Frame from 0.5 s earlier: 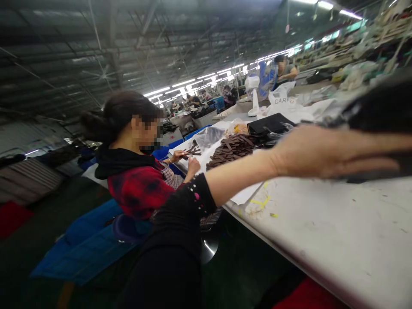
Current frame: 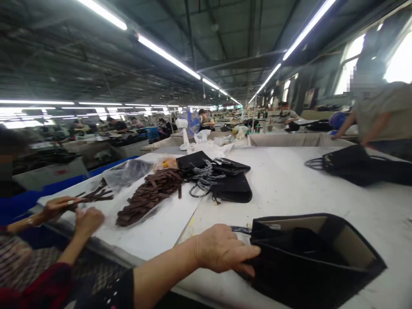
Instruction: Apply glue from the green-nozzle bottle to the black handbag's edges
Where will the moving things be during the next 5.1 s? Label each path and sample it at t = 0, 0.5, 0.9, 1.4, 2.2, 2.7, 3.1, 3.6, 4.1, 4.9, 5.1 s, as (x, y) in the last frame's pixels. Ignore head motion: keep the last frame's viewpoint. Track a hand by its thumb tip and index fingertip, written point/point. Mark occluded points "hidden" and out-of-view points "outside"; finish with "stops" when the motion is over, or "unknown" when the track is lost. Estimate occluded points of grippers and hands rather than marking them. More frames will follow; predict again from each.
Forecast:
glue bottle with green nozzle: hidden hidden outside outside (410, 231) (392, 206) (381, 191) (365, 169) (327, 173) (306, 182) (307, 184)
black handbag with plastic-wrapped handles: (312, 260) (285, 256) (314, 274) (318, 271) (321, 268) (339, 271) (343, 270) (304, 225) (327, 245) (280, 261) (284, 265)
left hand: (252, 273)/(252, 251) (238, 240)/(247, 231) (260, 278)/(263, 259) (256, 292)/(257, 250) (256, 277)/(269, 267) (281, 288)/(290, 269) (288, 281)/(293, 281) (284, 219)/(295, 231) (323, 245)/(326, 249) (293, 264)/(285, 249) (287, 256)/(288, 258)

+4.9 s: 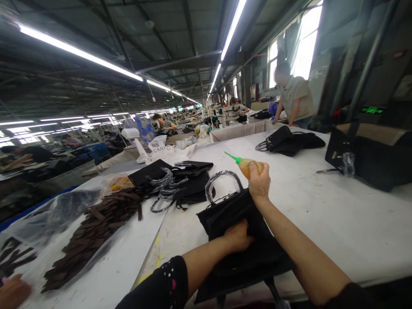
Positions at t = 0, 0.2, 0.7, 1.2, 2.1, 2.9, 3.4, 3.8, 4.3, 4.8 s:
glue bottle with green nozzle: (249, 168) (250, 170) (247, 171) (264, 175) (256, 237) (223, 220) (235, 233) (288, 247) (324, 264) (317, 239)
black handbag with plastic-wrapped handles: (243, 245) (246, 247) (241, 253) (218, 246) (217, 241) (227, 240) (218, 227) (211, 213) (217, 222) (216, 243)
left hand: (256, 242)/(250, 231) (251, 237)/(252, 238) (240, 217)/(233, 210) (215, 220)/(213, 224) (208, 205)/(210, 208) (229, 232)/(228, 213) (219, 221)/(218, 220) (208, 205)/(209, 203) (215, 201)/(218, 192) (225, 199)/(225, 198)
right hand: (253, 162)/(256, 165) (255, 163)/(256, 167) (252, 164)/(254, 168) (277, 170)/(270, 172) (258, 217)/(245, 223) (227, 202)/(222, 208) (236, 215)/(230, 216) (291, 228)/(273, 227) (327, 241)/(310, 237) (322, 219)/(307, 222)

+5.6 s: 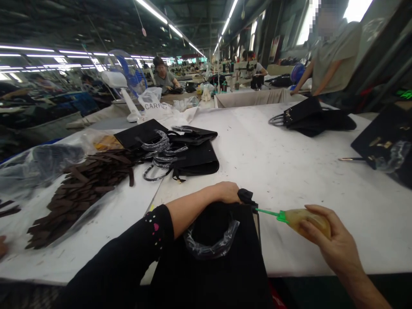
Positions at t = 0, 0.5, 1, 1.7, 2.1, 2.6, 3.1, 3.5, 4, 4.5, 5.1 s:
glue bottle with green nozzle: (304, 222) (300, 216) (297, 218) (300, 220) (298, 216) (297, 214) (302, 231) (303, 230) (309, 251) (314, 252) (314, 229)
black handbag with plastic-wrapped handles: (216, 257) (214, 260) (213, 262) (213, 266) (213, 267) (213, 267) (213, 267) (212, 266) (209, 264) (213, 250) (231, 219)
left hand: (246, 207)/(236, 202) (242, 205)/(236, 204) (243, 206)/(235, 204) (245, 207)/(235, 204) (245, 206)/(236, 204) (245, 207)/(236, 203) (245, 206)/(236, 204) (246, 206)/(236, 204) (245, 206)/(236, 204) (244, 198)/(234, 198) (247, 185)/(247, 182)
right hand: (303, 219)/(306, 210) (298, 213)/(299, 208) (294, 214)/(290, 212) (295, 217)/(290, 213) (296, 215)/(291, 211) (295, 214)/(290, 210) (299, 230)/(293, 223) (302, 234)/(296, 226) (307, 253)/(299, 243) (309, 252)/(302, 240) (311, 230)/(306, 218)

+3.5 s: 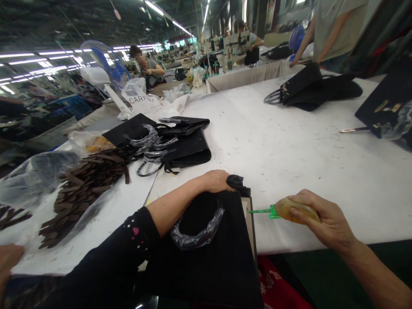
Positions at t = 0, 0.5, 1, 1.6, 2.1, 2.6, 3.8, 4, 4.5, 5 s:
glue bottle with green nozzle: (294, 210) (299, 230) (303, 231) (303, 208) (310, 215) hidden (301, 216) (301, 225) (302, 226) (302, 233)
black handbag with plastic-wrapped handles: (207, 251) (204, 249) (204, 236) (217, 207) (219, 211) (217, 212) (217, 218) (217, 223) stops
left hand: (238, 192)/(230, 191) (237, 192)/(230, 191) (233, 184)/(225, 185) (232, 171)/(232, 167) (226, 172)/(231, 166) (228, 171)/(230, 165) (226, 183)/(229, 181) (224, 188)/(228, 184) (221, 195)/(229, 187) (223, 198)/(227, 191)
right hand: (292, 214)/(287, 207) (297, 232)/(289, 223) (299, 231)/(291, 221) (301, 210)/(295, 198) (310, 220)/(307, 209) unknown

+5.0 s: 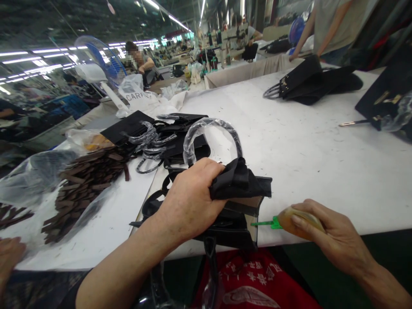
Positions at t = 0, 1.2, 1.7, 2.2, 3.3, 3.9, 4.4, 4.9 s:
glue bottle with green nozzle: (299, 222) (297, 219) (299, 234) (302, 228) (304, 240) (313, 226) stops
black handbag with plastic-wrapped handles: (216, 215) (213, 224) (212, 247) (212, 246) (211, 255) (221, 226) (221, 232) (221, 233)
left hand: (221, 190)/(225, 183) (214, 197)/(216, 197) (201, 217)/(213, 214) (202, 215)/(213, 211) (200, 224)/(210, 224) (220, 210)/(233, 204) (215, 215)/(228, 215) (216, 216)/(224, 220)
right hand: (295, 217)/(290, 214) (295, 218)/(288, 208) (294, 227)/(286, 222) (299, 225)/(292, 218) (300, 238)/(292, 230) (310, 224)/(305, 217) (307, 226)/(301, 217) (309, 221)/(305, 216)

